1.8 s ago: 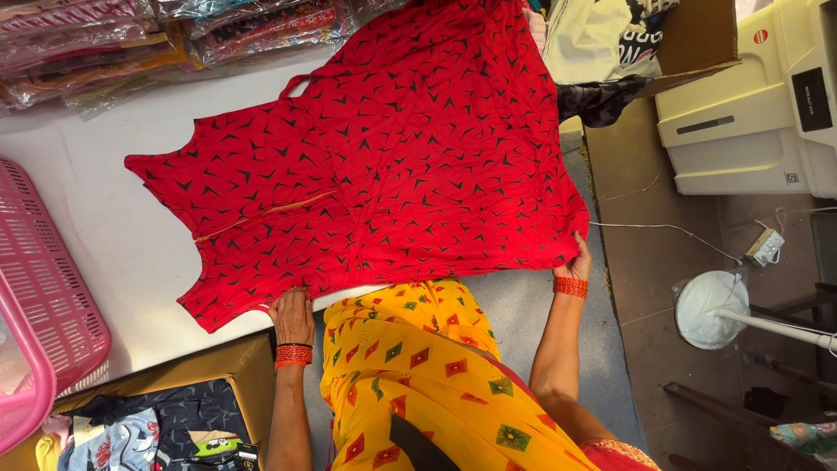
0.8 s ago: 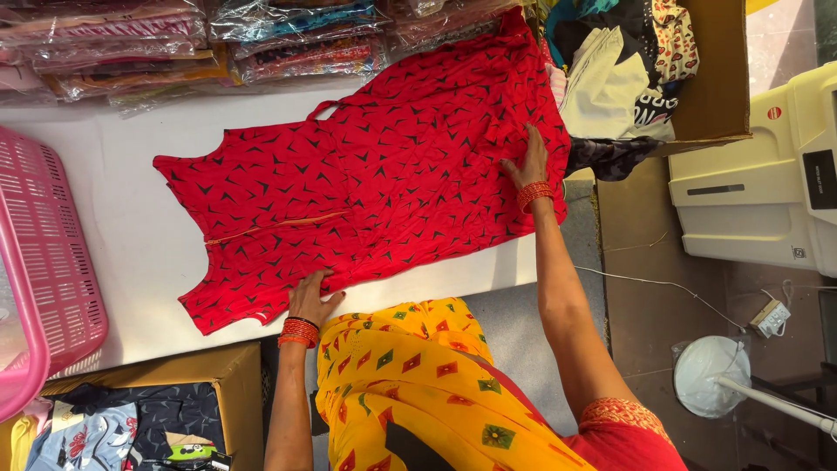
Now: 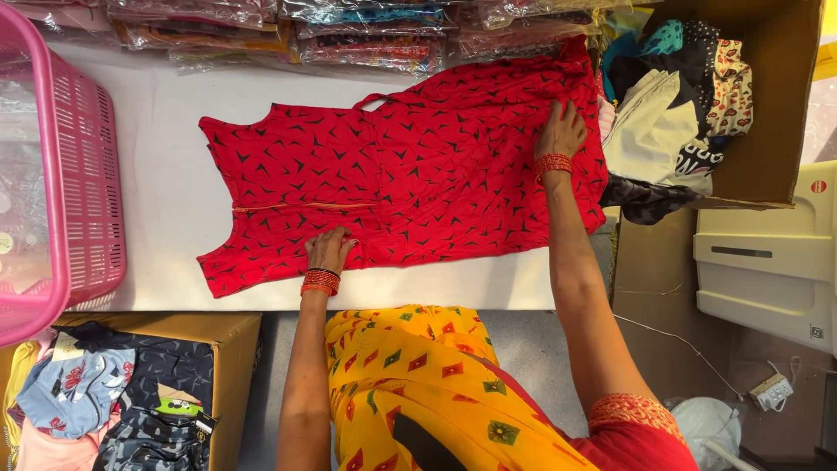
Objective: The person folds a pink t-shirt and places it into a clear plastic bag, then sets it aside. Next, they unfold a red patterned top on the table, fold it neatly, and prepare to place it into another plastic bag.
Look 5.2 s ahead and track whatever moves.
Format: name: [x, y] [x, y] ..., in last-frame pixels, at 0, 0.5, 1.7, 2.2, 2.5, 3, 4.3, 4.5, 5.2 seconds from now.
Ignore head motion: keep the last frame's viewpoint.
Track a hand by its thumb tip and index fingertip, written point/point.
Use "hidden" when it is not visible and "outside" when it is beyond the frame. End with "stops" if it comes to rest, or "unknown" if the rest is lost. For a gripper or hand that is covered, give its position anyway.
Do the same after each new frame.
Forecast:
red patterned sleeveless top: [412, 177] [399, 172] [406, 177] [411, 174] [408, 180] [412, 172] [427, 190] [423, 193] [401, 214]
left hand: [353, 239]/[345, 232] [229, 292]/[231, 266] [210, 264]/[204, 264] [285, 273]/[278, 250] [282, 258]/[272, 229] [402, 254]/[406, 225] [255, 141]/[261, 128] [249, 151]/[256, 146] [234, 170]/[237, 170]
right hand: [547, 123]/[556, 104] [427, 204]/[425, 185] [332, 233]/[332, 226] [354, 280]/[350, 250] [401, 243]/[410, 211] [453, 227]/[451, 196] [566, 81]/[559, 65] [567, 79]/[563, 70] [563, 256]/[562, 238]

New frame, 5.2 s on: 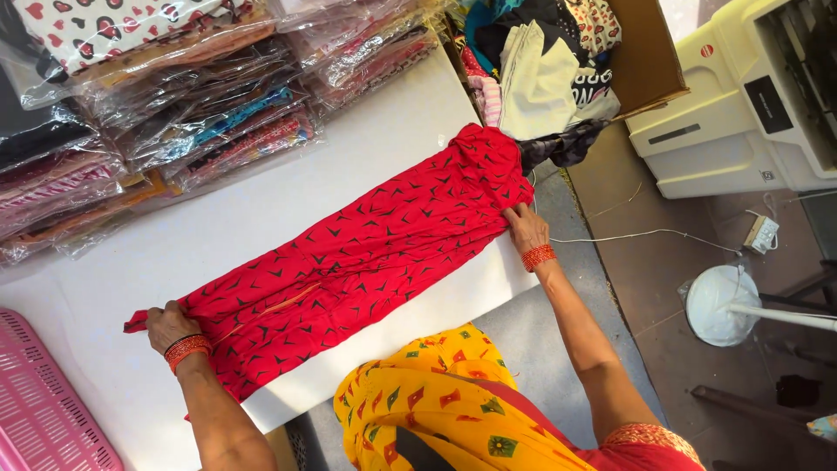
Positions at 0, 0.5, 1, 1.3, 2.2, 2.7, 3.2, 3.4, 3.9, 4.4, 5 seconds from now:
red patterned sleeveless top: [353, 268] [349, 266] [351, 263] [350, 265] [347, 271] [344, 270] [354, 252] [355, 252] [366, 254] [366, 262] [362, 266]
left hand: [178, 315]/[180, 312] [174, 330]/[164, 309] [119, 332]/[120, 331] [146, 310]/[140, 317] [146, 314]/[134, 307] [194, 291]/[175, 275] [227, 275]/[199, 259] [231, 274]/[204, 260] [233, 277]/[204, 265] [373, 232]/[354, 207] [476, 238]/[462, 219]
right hand: [515, 225]/[506, 210] [496, 231]/[483, 211] [332, 261]/[313, 241] [326, 262]/[309, 241] [327, 264]/[311, 243] [321, 273]/[303, 246] [423, 179]/[418, 150] [466, 143]/[467, 119] [488, 130]/[495, 116] [531, 172]/[538, 179] [491, 203]/[480, 185]

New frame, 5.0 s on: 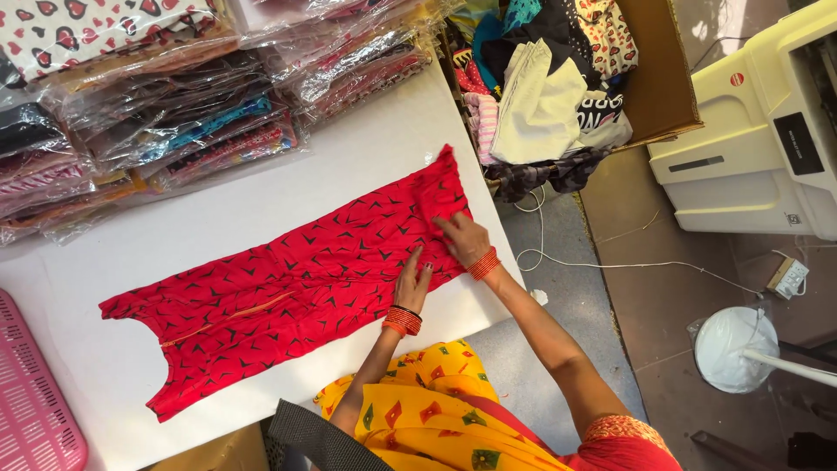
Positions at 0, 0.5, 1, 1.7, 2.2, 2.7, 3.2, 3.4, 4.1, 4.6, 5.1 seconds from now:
red patterned sleeveless top: [307, 285] [307, 289] [301, 288] [304, 295] [311, 291] [304, 294] [308, 294] [296, 301] [262, 309] [250, 306] [256, 298]
left hand: [432, 268]/[421, 246] [438, 244]/[426, 223] [466, 282]/[461, 256] [463, 286]/[458, 262] [438, 272]/[434, 249] [391, 280]/[376, 260] [340, 285]/[324, 266] [318, 287]/[321, 264] [238, 325]/[251, 305] [288, 306]/[249, 304] [290, 325]/[271, 304]
right hand: [451, 233]/[440, 214] [444, 199]/[449, 166] [431, 196]/[430, 192] [442, 225]/[445, 193] [453, 218]/[465, 192] [442, 214]/[471, 196] [455, 209]/[458, 194] [432, 220]/[433, 203] [269, 298]/[254, 276] [272, 260]/[245, 251] [272, 252]/[233, 259]

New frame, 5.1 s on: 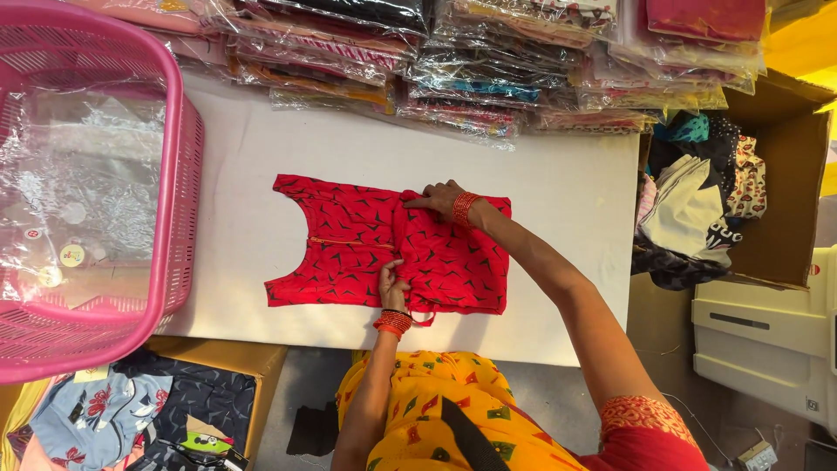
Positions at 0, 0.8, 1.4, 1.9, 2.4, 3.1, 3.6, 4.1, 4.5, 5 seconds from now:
red patterned sleeveless top: [396, 246] [398, 247] [397, 246] [392, 246] [375, 250] [354, 245] [346, 243] [350, 245] [353, 249] [380, 244]
left hand: [409, 284]/[400, 258] [415, 288]/[396, 269] [427, 281]/[418, 269] [428, 287]/[425, 271] [354, 288]/[353, 268] [274, 284]/[277, 267] [325, 279]/[322, 251] [320, 217]/[320, 189] [302, 210]/[291, 181] [327, 210]/[323, 194]
right hand: [437, 216]/[403, 204] [451, 221]/[420, 196] [470, 219]/[451, 204] [446, 219]/[442, 207] [360, 213]/[357, 199] [271, 201]/[271, 178] [379, 291]/[382, 254] [388, 254]/[399, 222] [414, 224]/[442, 204] [437, 228]/[444, 213]

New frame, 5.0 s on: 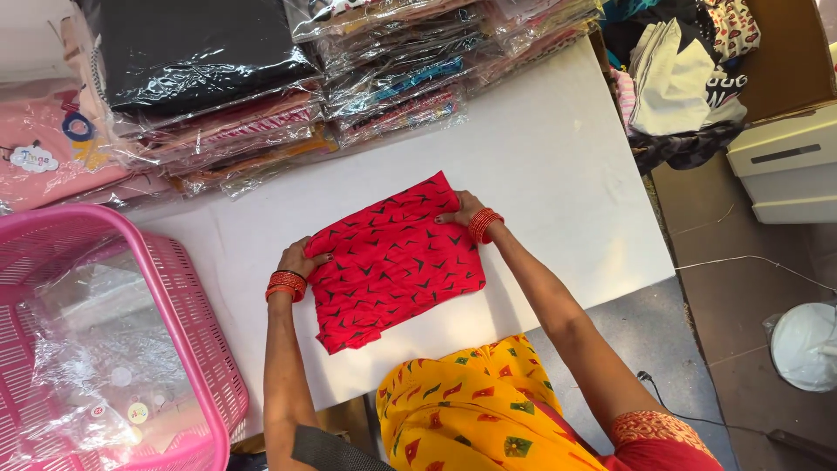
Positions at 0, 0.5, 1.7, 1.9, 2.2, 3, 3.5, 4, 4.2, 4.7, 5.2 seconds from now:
red patterned sleeveless top: [392, 262] [450, 146] [527, 212] [522, 208] [516, 212] [522, 215] [520, 213] [512, 209] [511, 206] [525, 219] [531, 220]
left hand: [330, 256]/[319, 244] [375, 197]/[374, 180] [436, 228]/[427, 228] [433, 227]/[425, 228] [418, 245]/[409, 244] [489, 241]/[484, 212] [502, 239]/[490, 207] [523, 274]/[509, 231] [525, 279]/[510, 238] [483, 243]/[454, 220] [482, 249]/[454, 225]
right hand: [436, 221]/[435, 203] [521, 99]/[509, 91] [523, 313]/[514, 287] [517, 311]/[513, 293] [518, 310]/[513, 299] [544, 220]/[562, 186] [518, 259]/[523, 224] [550, 231]/[555, 196] [568, 209]/[584, 175] [527, 168]/[522, 133] [547, 284]/[530, 260]

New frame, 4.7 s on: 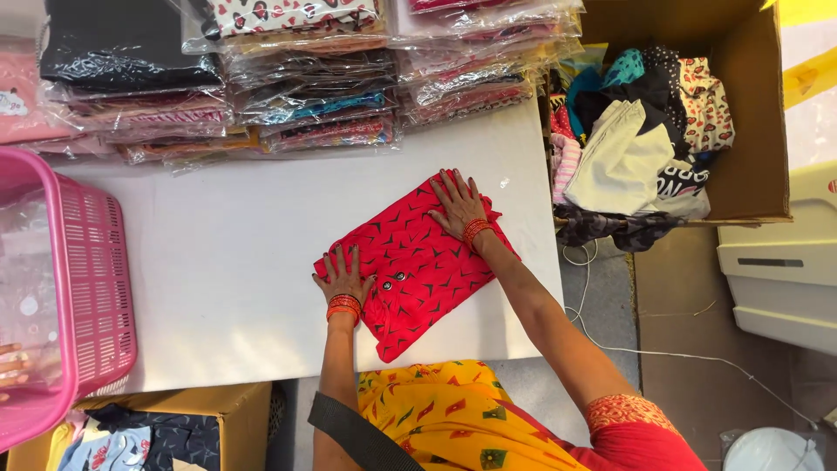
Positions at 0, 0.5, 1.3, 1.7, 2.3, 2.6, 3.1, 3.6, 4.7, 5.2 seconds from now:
red patterned sleeveless top: [418, 262] [419, 265] [405, 249] stops
clear plastic bag: hidden hidden hidden hidden hidden [21, 285] outside [235, 233] [296, 250] [268, 268]
left hand: [376, 274]/[353, 244] [372, 280]/[350, 249] [58, 342]/[50, 329] [49, 303]/[29, 291] [119, 295]/[102, 277] [120, 288]/[116, 290] [26, 252]/[31, 252] [270, 274]/[279, 262] [253, 303]/[250, 299] [248, 329]/[250, 313]
right hand: [427, 212]/[432, 178] [418, 331]/[406, 303] [459, 284]/[477, 265] [448, 303]/[469, 289] [442, 318]/[460, 304] [440, 317]/[455, 303] [439, 314]/[453, 301] [449, 308]/[466, 296] [384, 256]/[379, 247] [349, 260]/[342, 251]

